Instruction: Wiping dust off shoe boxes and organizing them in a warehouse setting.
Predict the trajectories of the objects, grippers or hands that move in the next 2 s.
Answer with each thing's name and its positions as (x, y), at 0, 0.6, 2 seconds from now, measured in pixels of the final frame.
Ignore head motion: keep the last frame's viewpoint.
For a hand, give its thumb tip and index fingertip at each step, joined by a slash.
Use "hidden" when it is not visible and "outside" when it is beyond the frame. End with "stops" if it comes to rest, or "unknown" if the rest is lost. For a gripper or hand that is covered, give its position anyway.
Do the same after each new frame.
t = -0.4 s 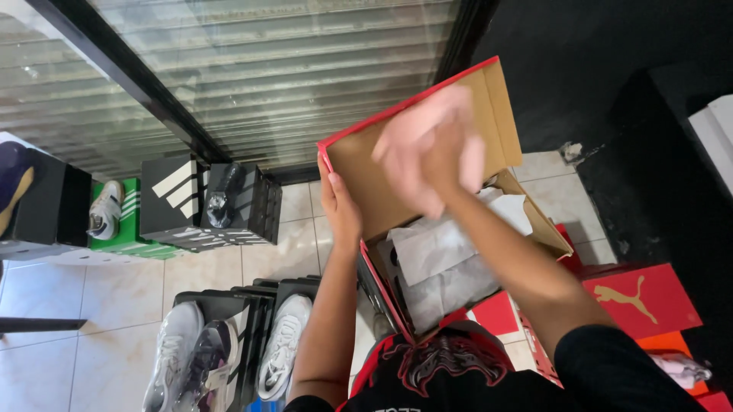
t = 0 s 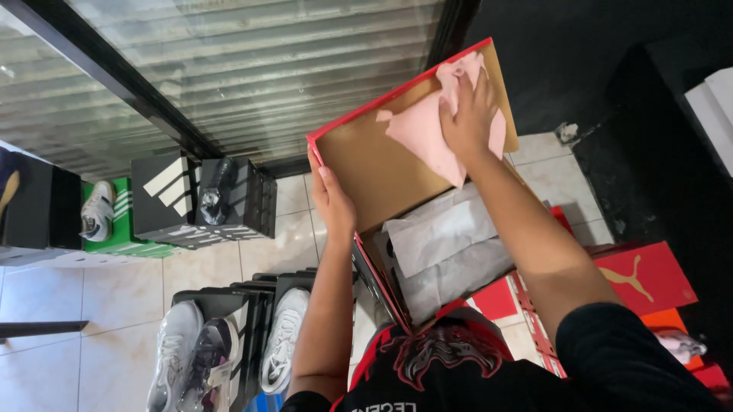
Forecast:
pink cloth: (441, 124) (401, 157) (555, 233)
red Puma shoe box: (433, 192) (434, 194) (410, 236)
left hand: (322, 168)/(311, 147) (323, 170)/(309, 148) (346, 271)/(311, 260)
right hand: (440, 105)/(459, 76) (417, 143)/(414, 133) (507, 224)/(520, 194)

